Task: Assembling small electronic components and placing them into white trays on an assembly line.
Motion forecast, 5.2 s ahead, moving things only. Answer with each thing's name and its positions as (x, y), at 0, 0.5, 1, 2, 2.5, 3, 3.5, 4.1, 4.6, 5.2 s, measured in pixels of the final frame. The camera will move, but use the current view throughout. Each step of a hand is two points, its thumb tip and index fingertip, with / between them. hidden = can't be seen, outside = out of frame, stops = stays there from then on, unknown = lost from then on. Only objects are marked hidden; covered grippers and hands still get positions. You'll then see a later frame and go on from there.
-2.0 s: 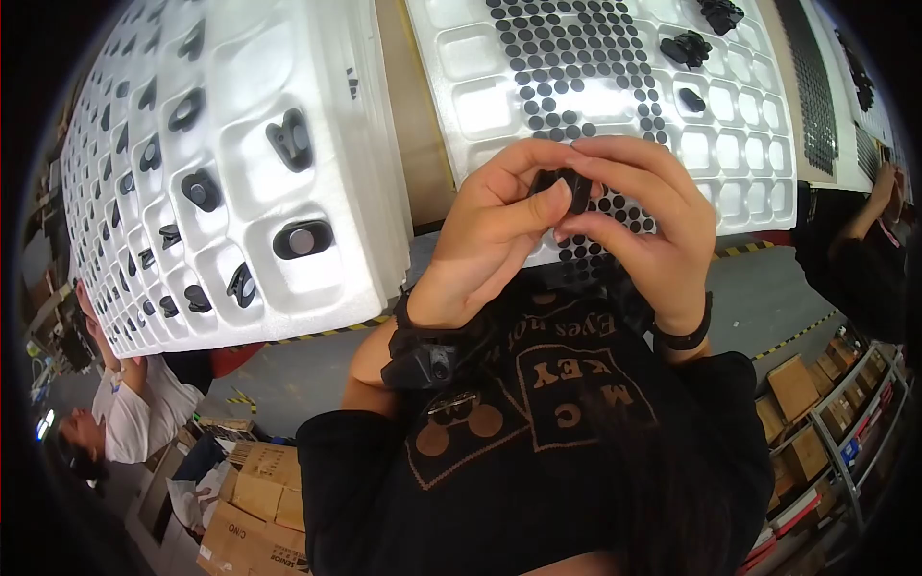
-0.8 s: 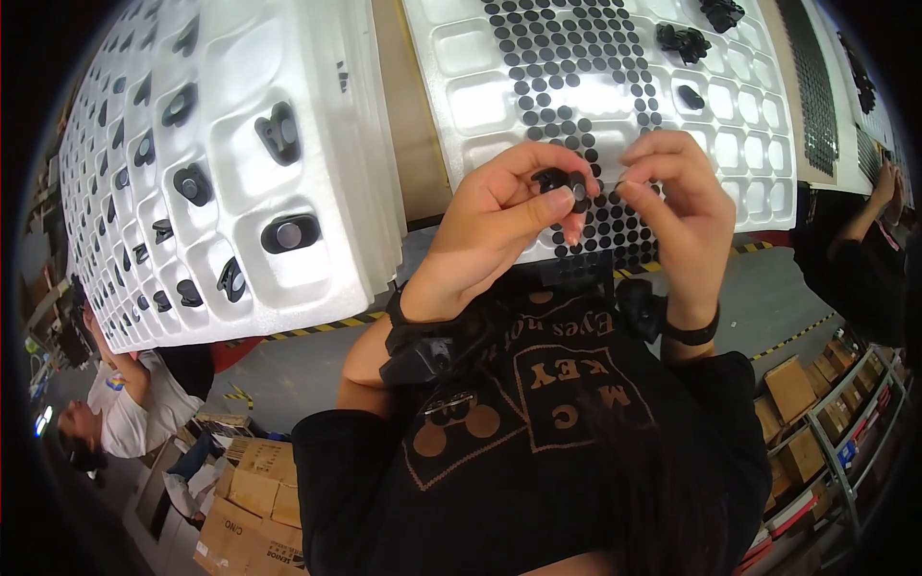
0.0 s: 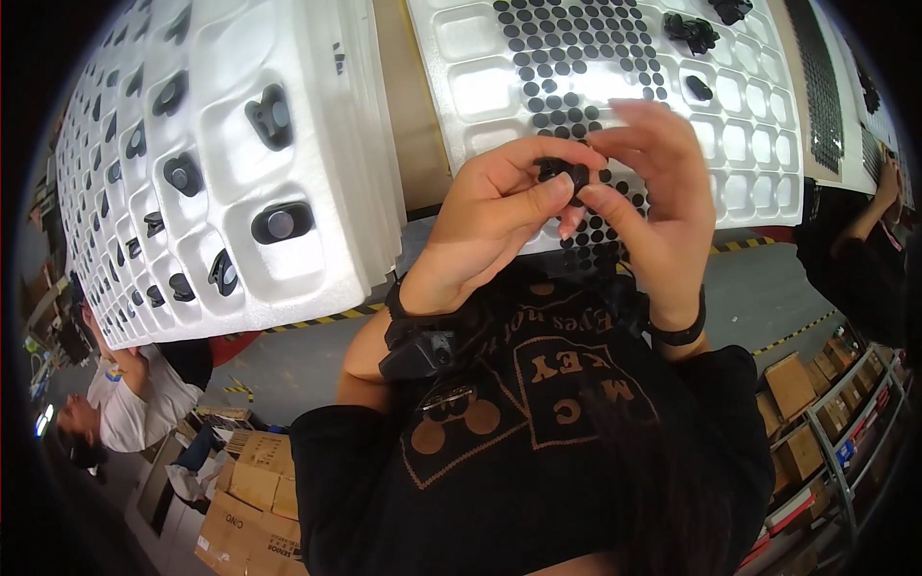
small black plastic clip: hidden hidden hidden hidden (563, 181) (567, 176) (581, 188) (596, 195) (611, 203) (606, 200)
left hand: (564, 178)/(593, 157) (570, 165)/(594, 139) (555, 159)/(581, 157) (552, 149)/(586, 142) (567, 159)/(606, 183) (584, 179)/(622, 189) (602, 231)/(618, 187) (606, 238)/(608, 200) (610, 259)/(627, 211) (588, 255)/(590, 216)
right hand: (598, 185)/(601, 159) (585, 200)/(590, 140) (586, 188)/(577, 140) (572, 204)/(579, 144) (690, 184)/(705, 157) (649, 213)/(651, 203) (651, 231)/(662, 213) (615, 241)/(633, 162) (636, 230)/(638, 168) (609, 235)/(613, 230)

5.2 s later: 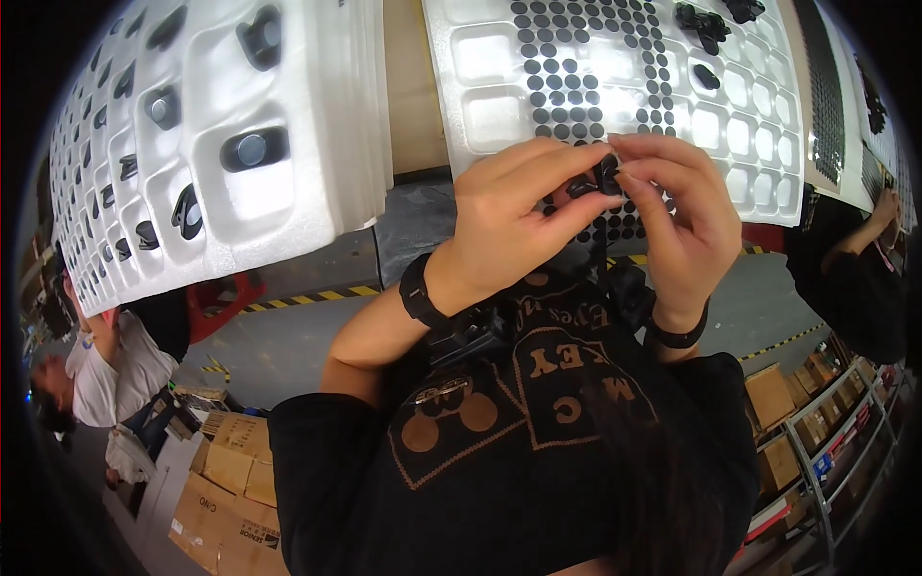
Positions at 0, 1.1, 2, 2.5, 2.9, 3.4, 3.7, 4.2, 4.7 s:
small black plastic clip: (606, 174) (609, 152) (716, 47) (716, 47) (716, 47) (716, 47) hidden hidden hidden
small black plastic clip: (579, 186) (581, 174) (586, 149) (591, 152) (592, 157) (594, 148) (586, 69) outside outside
left hand: (599, 198)/(605, 148) (615, 183)/(620, 121) (630, 163)/(645, 137) (631, 190)/(624, 77) (615, 187)/(598, 73) (675, 182)/(674, 94) unknown
right hand: (626, 173)/(631, 164) (659, 154)/(656, 133) (676, 184)/(683, 174) (673, 172)/(670, 167) (643, 164)/(649, 157) (782, 146)/(791, 103) (801, 371)/(876, 262) unknown

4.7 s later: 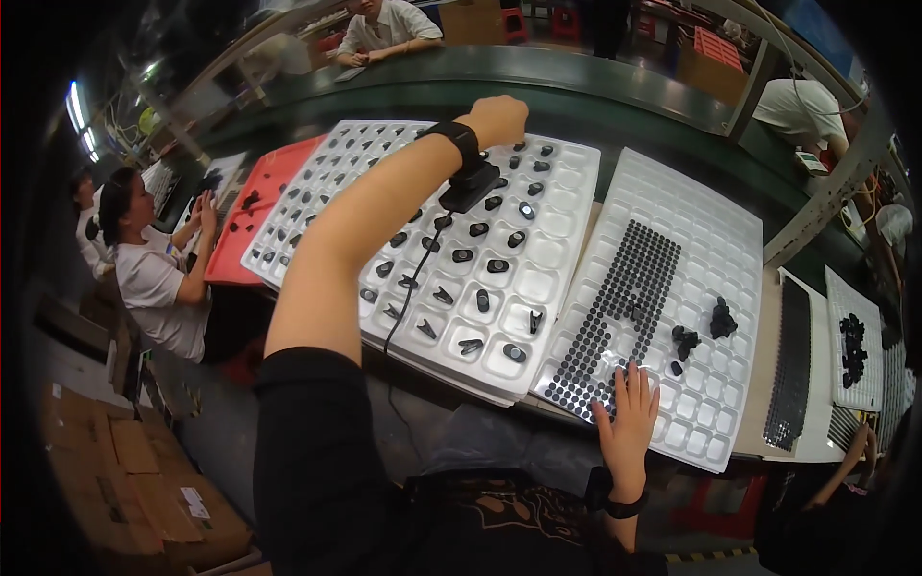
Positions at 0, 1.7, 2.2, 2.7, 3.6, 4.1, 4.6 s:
handful of black plastic clips: hidden (554, 151) (523, 164) (528, 162) (607, 252) (652, 317) (625, 355)
left hand: (516, 135)/(511, 132) (557, 146)/(560, 138) (530, 155)/(532, 149) (531, 155)/(534, 148) (542, 137)/(559, 136) (636, 297)/(662, 294) (630, 339)/(640, 346)

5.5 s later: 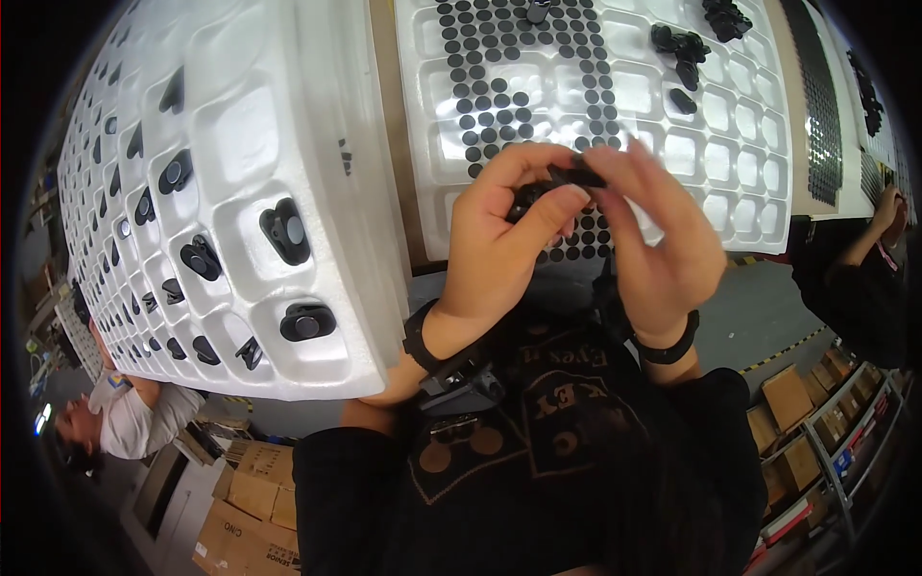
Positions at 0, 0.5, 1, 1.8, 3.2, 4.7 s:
handful of black plastic clips: (545, 193) (547, 227) (534, 230) (532, 223) (507, 227) (537, 242)
left hand: (567, 187)/(574, 159) (547, 212)/(579, 208) (536, 215)/(567, 212) (557, 220)/(559, 190) (502, 198)/(527, 194) (566, 268)/(556, 177)
right hand: (601, 195)/(624, 134) (597, 220)/(601, 208) (573, 227)/(575, 210) (595, 164)/(596, 138) (534, 219)/(542, 211) (599, 183)/(591, 167)

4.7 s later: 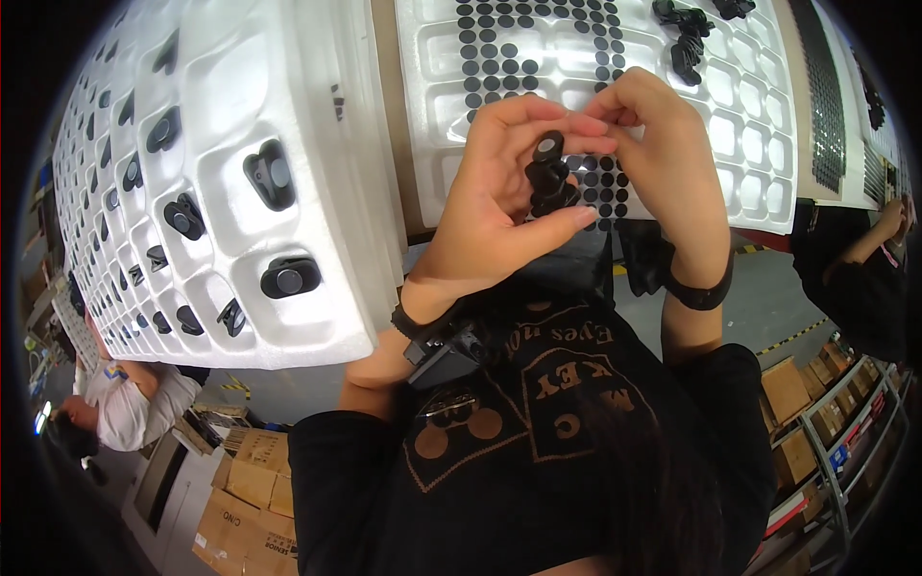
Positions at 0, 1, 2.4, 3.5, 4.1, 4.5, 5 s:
handful of black plastic clips: (549, 173) (564, 199) (569, 164) (587, 194) (552, 182) (555, 194) (571, 200)
left hand: (580, 205)/(569, 101) (592, 213)/(570, 130) (618, 210)/(589, 97) (597, 208)/(604, 110) (531, 157)/(565, 155) (545, 179)/(563, 171) (563, 188)/(586, 180)
right hand: (611, 127)/(602, 110) (630, 182)/(635, 177) (724, 113)/(736, 69) (647, 157)/(651, 149) (600, 181)/(600, 164) (588, 188)/(589, 175) (606, 170)/(610, 139)

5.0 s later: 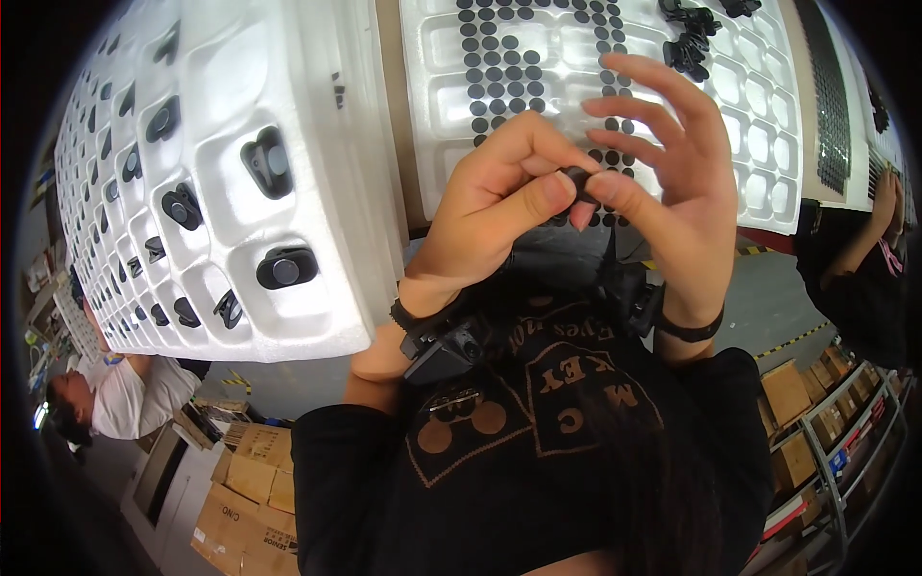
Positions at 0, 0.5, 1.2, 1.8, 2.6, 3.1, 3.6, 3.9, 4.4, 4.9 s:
handful of black plastic clips: (569, 189) (582, 163) (566, 165) (560, 138) (581, 195) (572, 205) (590, 193) (596, 198) (597, 201) (558, 168)
left hand: (561, 176)/(585, 169) (609, 158)/(626, 141) (591, 203)/(603, 112) (555, 138)/(577, 98) (600, 194)/(590, 176) (583, 201)/(578, 174) (602, 194)/(596, 172) (616, 192)/(618, 165) (608, 202)/(613, 164) (596, 204)/(572, 132)
right hand: (604, 158)/(608, 127) (644, 174)/(642, 146) (620, 154)/(619, 128) (604, 157)/(609, 148) (623, 190)/(623, 179) (605, 201)/(609, 195) (612, 205)/(627, 164) (615, 205)/(628, 165) (637, 199)/(634, 165) (624, 182)/(627, 150)

